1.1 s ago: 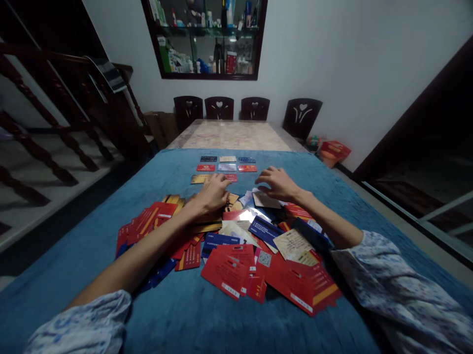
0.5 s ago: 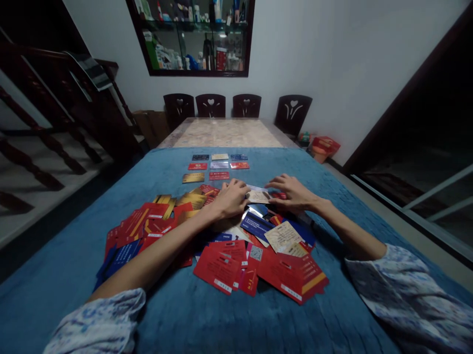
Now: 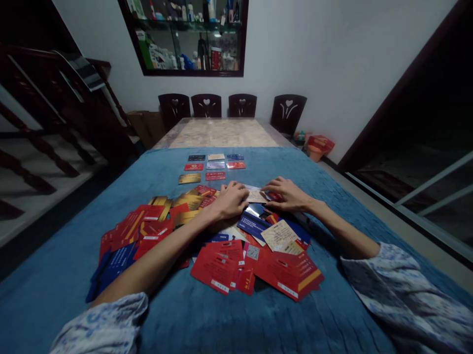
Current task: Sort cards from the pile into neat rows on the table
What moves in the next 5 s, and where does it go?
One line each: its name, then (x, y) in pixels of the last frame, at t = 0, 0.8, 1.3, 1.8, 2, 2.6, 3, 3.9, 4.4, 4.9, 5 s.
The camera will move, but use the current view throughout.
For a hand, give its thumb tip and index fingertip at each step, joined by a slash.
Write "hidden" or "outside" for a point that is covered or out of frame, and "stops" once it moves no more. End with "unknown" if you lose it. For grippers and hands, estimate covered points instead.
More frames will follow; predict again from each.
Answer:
beige card with dark back: (256, 197) (255, 196) (253, 193) (252, 189) (251, 188) (249, 184) (248, 183) (248, 182) (247, 183) (246, 181) (245, 180)
left hand: (248, 203)/(247, 203) (247, 201)/(247, 201) (245, 196)/(246, 197) (243, 188)/(242, 195) (242, 187)/(243, 192) (236, 186)/(242, 188) (236, 186)/(244, 178) (237, 188)/(243, 179) (238, 189)/(242, 180) (237, 189)/(239, 182) (236, 188)/(238, 182)
right hand: (264, 204)/(259, 193) (263, 202)/(258, 198) (262, 194)/(257, 196) (261, 186)/(258, 190) (261, 184)/(257, 187) (261, 181)/(255, 179) (261, 186)/(254, 178) (259, 185)/(254, 176) (258, 188)/(253, 178) (256, 187)/(250, 176) (255, 186)/(249, 176)

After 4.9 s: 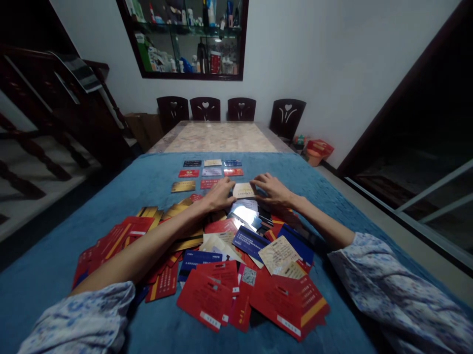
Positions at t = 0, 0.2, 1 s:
beige card with dark back: (243, 190) (242, 189) (230, 179)
left hand: (234, 199)/(236, 191) (233, 198)/(235, 191) (219, 185)/(223, 180)
right hand: (254, 197)/(248, 184) (253, 196)/(247, 184) (239, 185)/(235, 178)

